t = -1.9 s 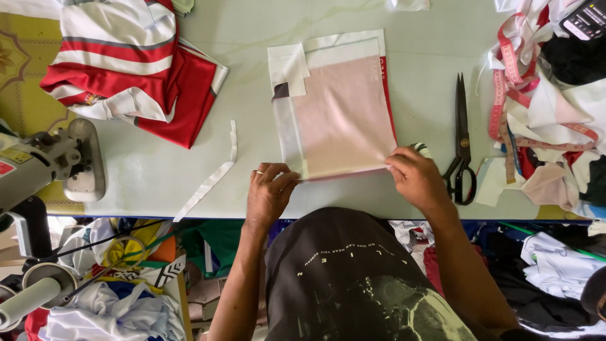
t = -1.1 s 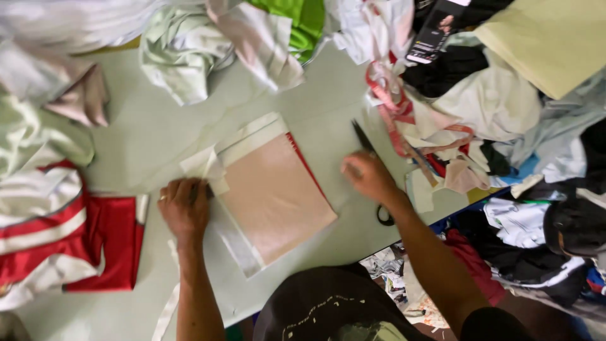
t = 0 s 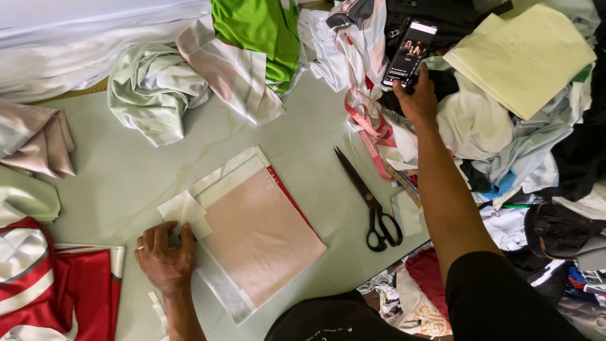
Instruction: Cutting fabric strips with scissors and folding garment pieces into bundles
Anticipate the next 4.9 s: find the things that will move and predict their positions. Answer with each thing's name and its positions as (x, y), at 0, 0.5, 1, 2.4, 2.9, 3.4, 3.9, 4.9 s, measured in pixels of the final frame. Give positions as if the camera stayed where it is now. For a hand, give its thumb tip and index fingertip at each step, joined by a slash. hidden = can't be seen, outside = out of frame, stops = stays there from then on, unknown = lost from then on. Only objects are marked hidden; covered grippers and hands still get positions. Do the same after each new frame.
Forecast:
pink and white fabric panel: (254, 235) (236, 230) (212, 251) (245, 335) (242, 292) (221, 281) (224, 279) (217, 304)
pink and white fabric panel: (230, 70) (230, 70) (230, 67) (290, 245) (286, 249) stops
left hand: (183, 227)/(175, 226) (176, 225)/(171, 227) (180, 227)/(171, 224) (190, 247)/(186, 245) (175, 226)/(170, 228) (171, 222)/(170, 225) (168, 221)/(167, 226) (167, 235)/(153, 227)
right hand: (395, 81)/(426, 61) (323, 78)/(327, 70) (257, 93)/(255, 88) (318, 287)/(325, 280) (280, 177)/(283, 179) (264, 171)/(271, 173) (267, 165)/(273, 170) (292, 190)/(296, 186)

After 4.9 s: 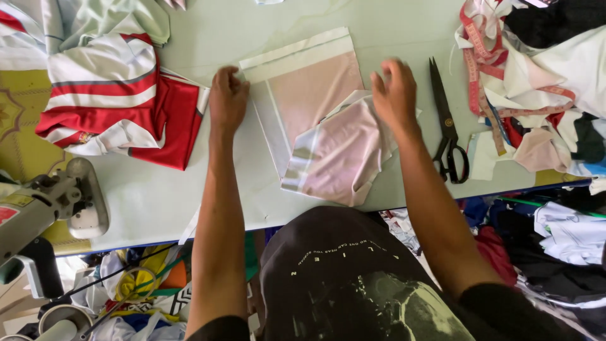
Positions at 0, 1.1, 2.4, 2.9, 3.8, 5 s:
pink and white fabric panel: (308, 91) (344, 187) (344, 187) (344, 187) hidden hidden
pink and white fabric panel: (341, 152) (354, 151) (322, 85) (316, 110) (321, 119) (320, 102)
left hand: (248, 88)/(238, 77) (310, 201)/(299, 203) (253, 140)/(252, 139) (288, 181)/(281, 176) (282, 131)/(272, 115) outside
right hand: (375, 78)/(382, 74) (388, 197)/(395, 194) (414, 87)/(428, 77) (382, 138)/(386, 128) (381, 140)/(389, 130) (393, 136)/(402, 131)

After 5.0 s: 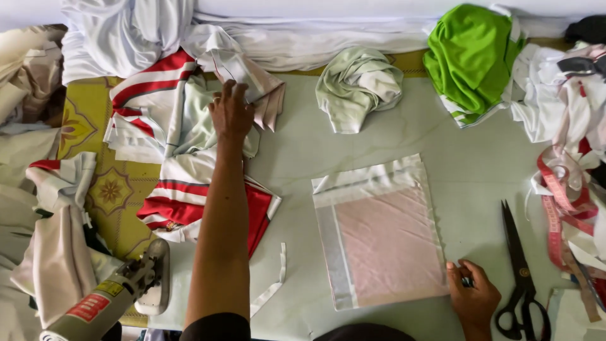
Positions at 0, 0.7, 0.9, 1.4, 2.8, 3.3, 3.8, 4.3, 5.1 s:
pink and white fabric panel: (244, 78) (255, 92) (277, 86) outside (378, 246) (368, 261) (360, 253) (441, 228) (458, 213)
red and white striped jersey pieces: (194, 204) (194, 204) (194, 204) (194, 204) (194, 204) (194, 204) (194, 204) (217, 214) (316, 245)
white fabric panel with red stripes: (150, 104) (150, 104) (150, 104) (150, 104) hidden hidden hidden hidden (140, 123)
left hand: (250, 106)/(246, 88) (237, 62)/(240, 50) (248, 75)/(253, 65) outside (341, 314)/(347, 304) (334, 314)/(342, 297) (328, 277)/(316, 258) (264, 247)/(264, 234) (198, 158)/(187, 154)
right hand: (452, 266)/(463, 262) (451, 265)/(461, 262) (447, 258)/(458, 253) (389, 320)/(390, 294) (426, 311)/(410, 290) (440, 311)/(422, 305) (368, 269)/(361, 232) (446, 234)/(465, 235) (467, 224)/(487, 234)

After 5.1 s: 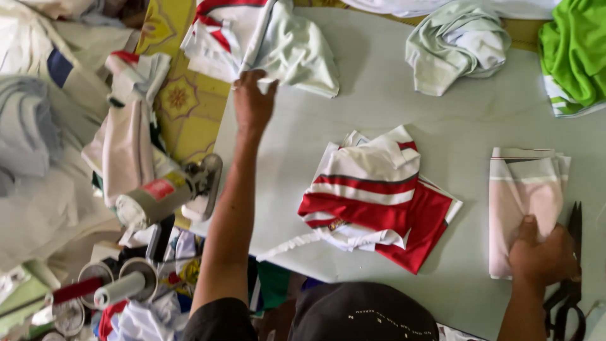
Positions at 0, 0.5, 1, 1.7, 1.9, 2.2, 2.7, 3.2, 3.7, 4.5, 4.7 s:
pink and white fabric panel: (524, 204) (527, 208) (527, 198) (513, 223) (422, 202) (382, 222) (376, 204) (386, 206) (378, 198) hidden hidden
red and white striped jersey pieces: (374, 199) (374, 199) (374, 199) (374, 199) (374, 199) (374, 199) (409, 156) (403, 154) (389, 151) (385, 183) (383, 185)
white fabric panel with red stripes: (227, 33) (207, 29) (226, 124) (371, 197) (371, 197) (371, 197) (345, 235) (351, 241) (354, 230) hidden hidden
white fabric strip: (289, 245) (289, 245) (289, 245) (306, 236) (308, 241) (326, 281) (506, 240) (535, 235) stops
left hand: (277, 82)/(267, 75) outside (164, 88)/(162, 118) (304, 246)/(295, 240) (294, 253)/(288, 255) (323, 313)/(318, 309) (335, 194)/(312, 173) (353, 225)/(323, 177) (334, 209)/(331, 205) (387, 164)/(378, 164) (371, 165)/(371, 150)
right hand: (531, 216)/(549, 231) (536, 215)/(551, 237) (534, 208)/(550, 222) (529, 223)/(534, 229) (459, 218)/(462, 209) (374, 288)/(376, 247) (516, 263)/(540, 245) (385, 273)/(397, 233) (404, 241)/(400, 224) (383, 225)/(396, 164) (383, 217)/(390, 161)

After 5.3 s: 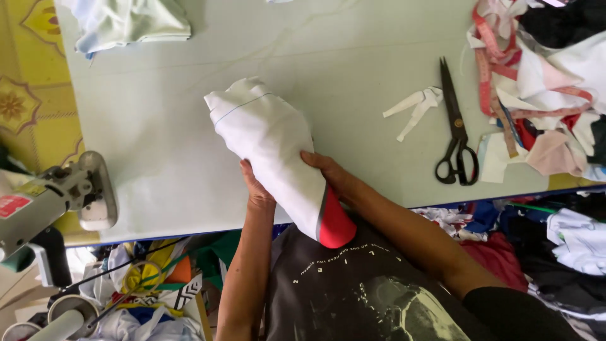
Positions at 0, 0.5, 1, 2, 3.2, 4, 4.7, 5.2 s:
red and white striped jersey pieces: (276, 156) (284, 154) (273, 158) (187, 185) (313, 156) (299, 168) (301, 165) (309, 160)
long white fabric strip: hidden hidden hidden (433, 50) (280, 107) (276, 101) (308, 137) (315, 143)
left hand: (243, 153)/(273, 132) (252, 155)/(274, 128) (256, 150)/(279, 123) (226, 150)/(248, 120) (333, 172)/(334, 114) (327, 149)/(319, 143) (312, 149)/(310, 143) (308, 151)/(314, 146)
right hand: (299, 155)/(283, 154) (311, 158)/(327, 125) (326, 142)/(321, 121) outside (373, 213)/(367, 207) (283, 119)/(278, 116) (310, 119)/(307, 118) (321, 157)/(320, 156)

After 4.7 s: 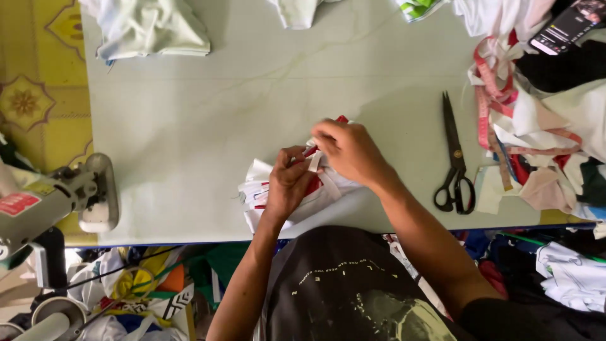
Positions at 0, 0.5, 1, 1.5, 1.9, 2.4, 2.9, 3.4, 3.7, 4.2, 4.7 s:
long white fabric strip: (313, 159) (320, 166) (321, 173) (317, 171) (322, 174) (322, 182) (302, 170) (298, 167) (295, 158) (316, 160) (316, 167)
left hand: (316, 171)/(315, 165) (313, 173)/(318, 169) (321, 177)/(321, 171) (325, 190)/(320, 189) (309, 169)/(305, 167) (298, 141)/(302, 143) (287, 131)/(288, 129) (272, 117)/(272, 119) (339, 167)/(343, 161) (315, 177)/(312, 167) (312, 176)/(309, 172)
right hand: (317, 143)/(314, 142) (325, 180)/(324, 179) (328, 188)/(327, 188) (328, 182)/(326, 186) (345, 194)/(342, 192) (348, 208)/(344, 209) (337, 199)/(336, 204) (324, 193)/(327, 173) (319, 176)/(316, 168) (324, 169)/(319, 169) (340, 179)/(342, 175)

